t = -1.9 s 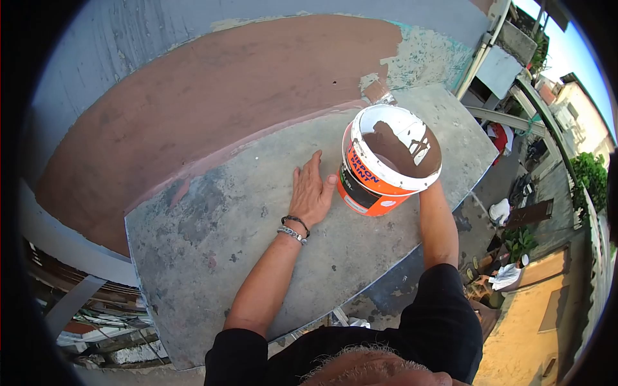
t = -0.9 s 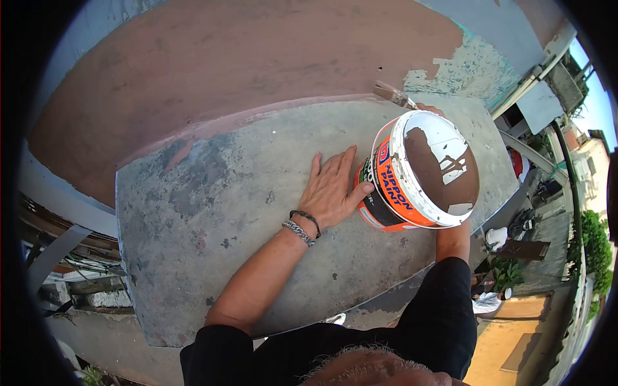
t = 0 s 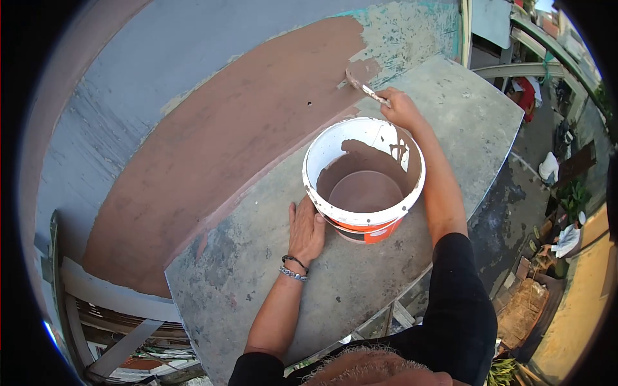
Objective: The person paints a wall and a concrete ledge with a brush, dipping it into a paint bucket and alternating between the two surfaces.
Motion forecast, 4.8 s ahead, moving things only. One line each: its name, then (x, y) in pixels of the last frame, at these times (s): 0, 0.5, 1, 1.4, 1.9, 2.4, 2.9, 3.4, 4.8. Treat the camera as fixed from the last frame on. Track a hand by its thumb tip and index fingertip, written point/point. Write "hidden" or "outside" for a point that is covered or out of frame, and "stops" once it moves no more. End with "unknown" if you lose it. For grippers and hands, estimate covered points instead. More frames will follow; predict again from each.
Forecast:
flat paintbrush: (366, 90) (372, 83) (364, 68) (366, 74) (367, 62) (365, 34) (370, 32) (385, 30) (344, 35)
right hand: (383, 105)/(378, 95) (396, 93)/(388, 85) (378, 86)/(373, 75) (388, 85)/(382, 77) (377, 83)/(375, 69) (374, 48)/(370, 40) (383, 45)/(379, 35) (397, 45)/(395, 34) (363, 48)/(360, 39)

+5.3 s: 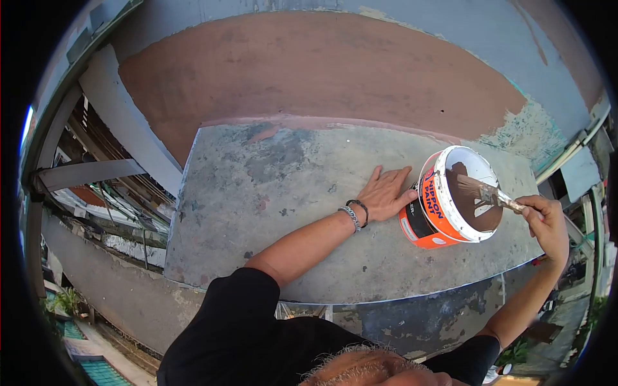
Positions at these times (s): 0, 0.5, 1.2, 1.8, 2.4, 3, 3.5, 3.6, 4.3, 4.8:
flat paintbrush: (491, 195) (459, 200) (483, 196) (507, 211) (533, 211) (532, 234) (520, 232) (526, 213) (504, 156) (505, 157)
left hand: (416, 193)/(405, 167) (420, 221)/(418, 174) (422, 222)/(421, 170) (424, 219)/(423, 174) unknown
right hand: (526, 212)/(520, 208) (468, 203)/(463, 198) (513, 221)/(507, 202) (527, 236)/(530, 224) (558, 239)/(562, 226) (549, 264)/(554, 252) (529, 252)/(519, 250) (529, 238)/(519, 234) (498, 161)/(493, 163) (503, 165)/(497, 166)

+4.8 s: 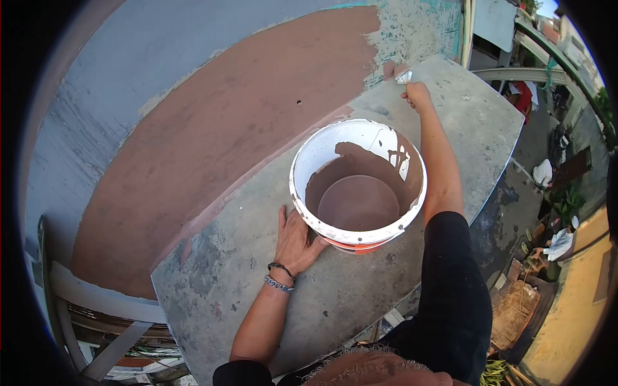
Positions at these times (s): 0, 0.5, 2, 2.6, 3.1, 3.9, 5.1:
flat paintbrush: (404, 77) (390, 81) (401, 39) (390, 20) (365, 22) (402, 14) (356, 22)
right hand: (408, 86)/(404, 94) (401, 90)/(402, 99) (408, 55)/(411, 60) (396, 39)/(398, 27) (381, 44)/(378, 32) (404, 25)/(402, 22) (371, 37)/(366, 30)

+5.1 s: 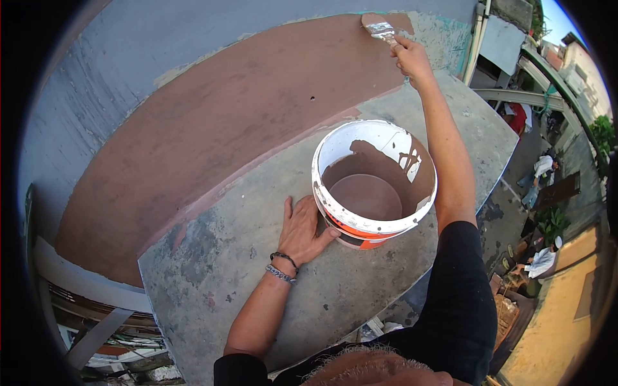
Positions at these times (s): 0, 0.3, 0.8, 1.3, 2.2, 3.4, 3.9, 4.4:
flat paintbrush: (381, 31) (373, 32) (407, 69) (418, 112) (418, 113) (426, 103) stops
right hand: (393, 47)/(389, 40) (386, 46)/(381, 40) (419, 97)/(416, 85) (418, 140)/(426, 127) (420, 139)/(425, 126) (427, 134)/(435, 121) (426, 134)/(431, 127) (425, 134)/(430, 127)

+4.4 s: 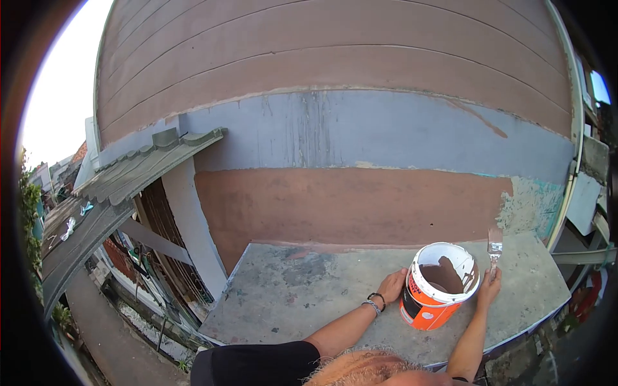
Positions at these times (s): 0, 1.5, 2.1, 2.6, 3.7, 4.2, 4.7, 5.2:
flat paintbrush: (494, 249) (446, 273) (459, 268) (481, 265) (496, 278) (511, 279) (516, 214) (499, 206)
right hand: (489, 270)/(494, 267) (471, 270)/(468, 267) (484, 276)/(481, 268) (510, 266)/(506, 258) (519, 289)/(519, 286) (523, 297)/(521, 297) (515, 227)/(518, 225) (501, 224)/(503, 217)

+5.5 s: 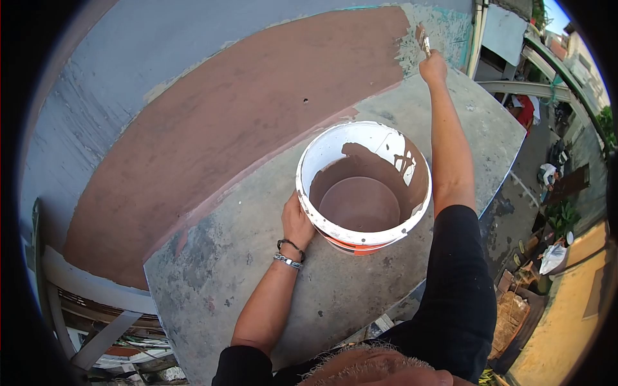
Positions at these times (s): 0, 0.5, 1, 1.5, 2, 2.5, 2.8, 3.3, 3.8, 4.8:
flat paintbrush: (426, 43) (416, 42) (387, 36) (426, 27) (414, 24) (406, 22) (402, 22) (393, 23) (380, 23) (417, 28)
right hand: (426, 60)/(427, 52) (420, 60)/(421, 47) (401, 56)/(398, 44) (428, 42)/(430, 36) (419, 39)/(421, 31) (415, 42)/(415, 32) (411, 42)/(411, 30) (408, 49)/(404, 33) (400, 44)/(392, 29) (426, 44)/(425, 38)

